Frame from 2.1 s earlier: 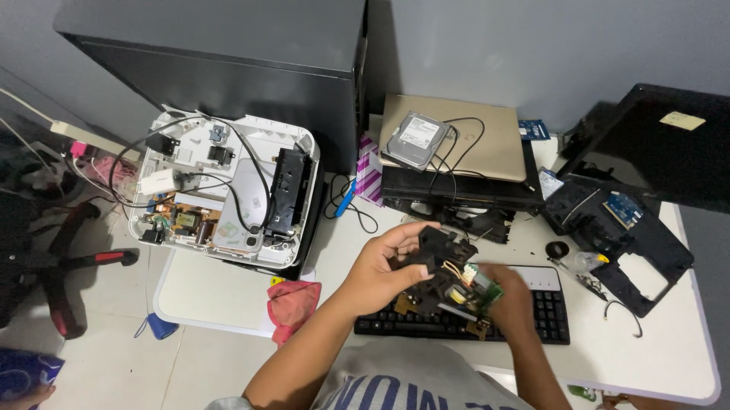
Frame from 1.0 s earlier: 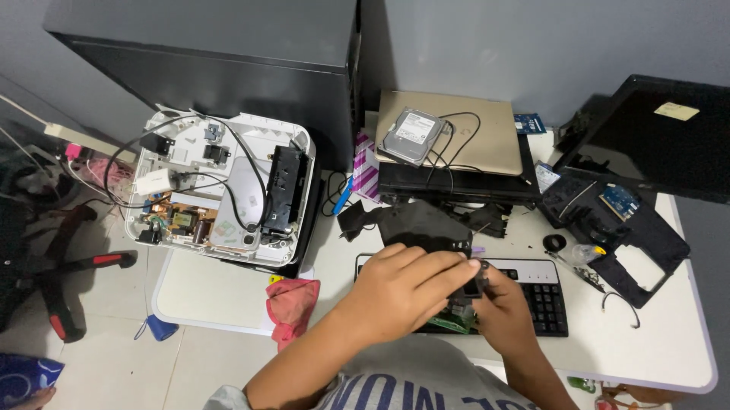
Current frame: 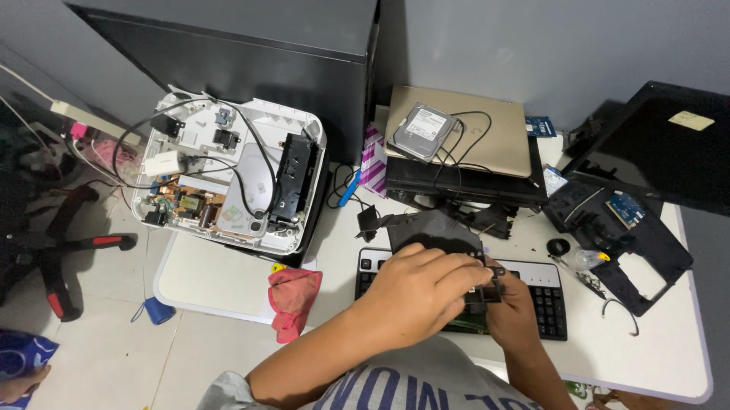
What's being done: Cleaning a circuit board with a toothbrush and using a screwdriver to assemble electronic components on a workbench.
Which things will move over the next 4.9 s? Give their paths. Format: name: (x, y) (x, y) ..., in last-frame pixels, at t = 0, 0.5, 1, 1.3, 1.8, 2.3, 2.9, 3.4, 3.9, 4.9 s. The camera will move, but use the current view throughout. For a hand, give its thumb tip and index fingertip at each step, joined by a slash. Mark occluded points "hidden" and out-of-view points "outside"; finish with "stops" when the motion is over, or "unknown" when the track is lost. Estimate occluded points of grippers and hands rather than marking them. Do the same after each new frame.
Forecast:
black plastic housing with small wired circuit board: (433, 239) (439, 235) (439, 233) (440, 247) (430, 288) (439, 301) (436, 297) (425, 269) (428, 262) (448, 279)
orange and black screwdriver: hidden hidden hidden hidden hidden hidden (471, 281) (471, 281) (477, 286) (520, 238)
left hand: (454, 293)/(484, 275) (471, 283)/(494, 277) (469, 282)/(497, 270) (477, 330)/(487, 257) (458, 268)/(470, 235) (458, 272)/(463, 241) (444, 261)/(442, 237) (426, 243)/(423, 191) (429, 238)/(431, 188) (450, 242)/(444, 201)
right hand: (480, 276)/(463, 276) (479, 278)/(473, 264) (475, 281)/(469, 271) (477, 272)/(472, 263) (462, 272)/(461, 268) (477, 258)/(468, 249) (466, 257)/(469, 216) (495, 252)/(499, 247) (484, 281)/(473, 275) (502, 281)/(498, 263)

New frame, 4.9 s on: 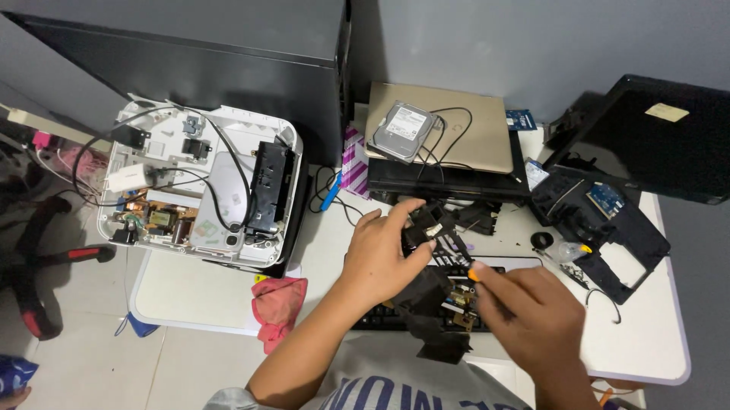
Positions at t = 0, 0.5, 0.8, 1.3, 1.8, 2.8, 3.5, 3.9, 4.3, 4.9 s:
black plastic housing with small wired circuit board: (430, 282) (431, 291) (426, 293) (411, 284) (415, 292) (416, 301) (420, 297) (424, 291) (422, 302) (428, 300)
orange and black screwdriver: (477, 277) (447, 285) (442, 289) (436, 293) (423, 284) (437, 299) (472, 285) (491, 245) (475, 258) (480, 248)
left hand: (430, 246)/(423, 203) (438, 250)/(420, 209) (436, 256)/(422, 214) (416, 251)/(414, 214) (418, 258)/(421, 222) (422, 269)/(427, 228) (432, 270)/(437, 227) (428, 261)/(435, 221) (431, 269)/(431, 232) (440, 265)/(441, 228)
right hand: (483, 281)/(478, 265) (466, 279)/(461, 263) (468, 279)/(461, 264) (476, 278)/(461, 263) (468, 276)/(455, 260) (471, 288)/(462, 274) (479, 278)/(465, 266) (469, 266)/(480, 252) (453, 270)/(472, 250) (462, 268)/(490, 234)

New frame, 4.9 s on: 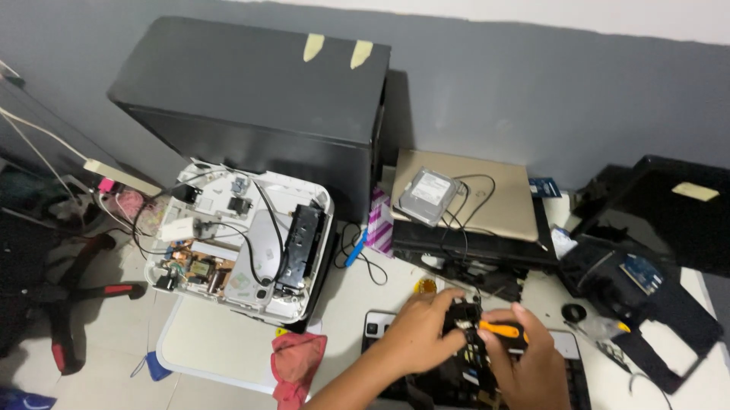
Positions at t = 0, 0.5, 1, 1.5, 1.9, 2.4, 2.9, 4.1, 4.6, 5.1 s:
black plastic housing with small wired circuit board: (451, 367) (447, 373) (445, 373) (458, 365) (456, 370) (455, 372) (449, 377) (449, 385) (460, 387) (474, 385)
orange and black screwdriver: (497, 329) (491, 330) (489, 330) (494, 339) (494, 338) (494, 340) (494, 341) (489, 349) (498, 351) (523, 357)
left hand: (463, 330)/(465, 291) (459, 334)/(461, 295) (457, 334)/(460, 296) (460, 343)/(465, 305) (461, 343)/(466, 308) (460, 345)/(465, 312) (461, 347)/(465, 313) (461, 356)/(466, 320) (469, 361)/(471, 323) (476, 358)/(475, 316)
right hand: (486, 335)/(515, 301) (482, 340)/(506, 304) (478, 340)/(501, 303) (481, 339)/(502, 316) (482, 343)/(509, 311) (481, 343)/(506, 314) (481, 347)/(504, 314) (476, 360)/(499, 320) (490, 361)/(507, 323) (509, 358)/(523, 349)

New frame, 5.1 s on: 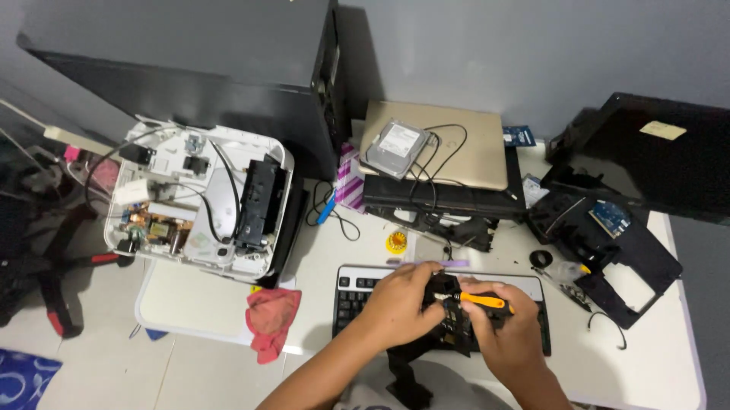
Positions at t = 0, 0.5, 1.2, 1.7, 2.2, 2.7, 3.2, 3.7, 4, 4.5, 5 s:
black plastic housing with small wired circuit board: (436, 328) (447, 339) (446, 333) (444, 326) (445, 328) (434, 333) (435, 346) (433, 345) (432, 345) (429, 333) (425, 333)
orange and black screwdriver: (481, 301) (496, 316) (490, 316) (490, 304) (493, 304) (482, 312) (477, 316) (475, 319) (471, 319) (486, 319) (470, 305)
left hand: (438, 303)/(439, 265) (444, 318)/(444, 276) (445, 314)/(444, 273) (442, 307)/(438, 272) (444, 311)/(443, 275) (432, 312)/(432, 276) (434, 320)/(435, 286) (432, 318)/(433, 285) (428, 320)/(429, 286) (425, 310)/(426, 272) (423, 306)/(428, 270)
right hand: (469, 302)/(481, 293) (481, 319)/(513, 303) (477, 317)/(509, 307) (477, 307)/(507, 294) (480, 309)/(509, 290) (468, 313)/(501, 304) (466, 321)/(489, 308) (459, 319)/(472, 316) (458, 322)/(484, 315) (466, 319)/(506, 319) (458, 312)/(481, 294)

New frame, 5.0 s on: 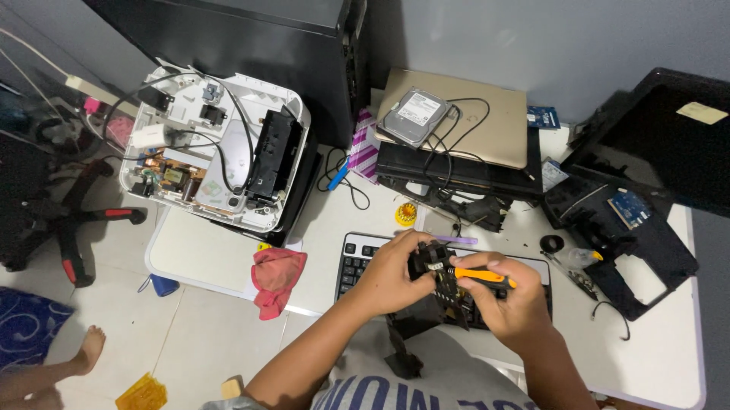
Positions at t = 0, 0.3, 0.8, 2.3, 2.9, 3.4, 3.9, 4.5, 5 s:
black plastic housing with small wired circuit board: (430, 302) (434, 297) (431, 297) (428, 299) (430, 305) (428, 308) (413, 278) (385, 281) (389, 283)
orange and black screwdriver: (479, 274) (481, 271) (478, 297) (498, 300) (473, 289) (477, 277) (523, 286) (493, 271) (475, 261)
left hand: (430, 275)/(438, 241) (434, 271)/(437, 236) (435, 267)/(438, 235) (430, 270)/(425, 241) (431, 279)/(432, 246) (434, 281)/(429, 249) (411, 237)/(417, 220) (416, 236)/(457, 222) (413, 215)/(455, 217)
right hand: (466, 282)/(492, 263) (466, 276)/(463, 266) (464, 291)/(497, 302) (477, 297)/(522, 306) (458, 294)/(487, 285) (458, 283)/(490, 270) (509, 281)/(570, 282) (498, 284)/(528, 271) (438, 283)/(450, 252)

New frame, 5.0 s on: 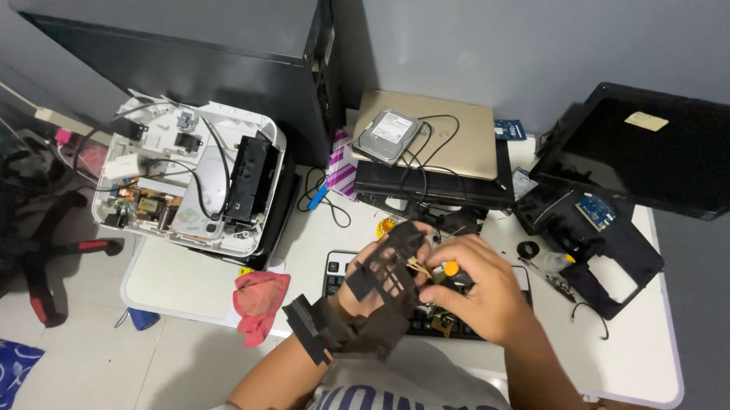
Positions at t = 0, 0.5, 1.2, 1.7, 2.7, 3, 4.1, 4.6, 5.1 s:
black plastic housing with small wired circuit board: (371, 298) (402, 323) (436, 277) (438, 238) (490, 287) (497, 294) (491, 317) (487, 315) (463, 263)
orange and black screwdriver: (452, 271) (447, 280) (549, 285) (589, 269) (474, 268) (484, 268) (476, 268) (469, 262) (600, 235)
left hand: (391, 230)/(431, 229) (408, 259)/(442, 238) (418, 254)/(410, 231) (392, 232)/(390, 215) (428, 270)/(428, 235) (427, 273)/(424, 243) (433, 291)/(437, 259) (439, 291)/(443, 260) (422, 273)/(412, 244)
right hand: (417, 295)/(427, 264) (430, 316)/(433, 286) (593, 312)/(546, 268) (570, 267)/(604, 263) (401, 244)/(400, 232) (417, 248)/(415, 234) (446, 252)/(441, 244) (461, 258)/(453, 250) (608, 234)/(595, 221)

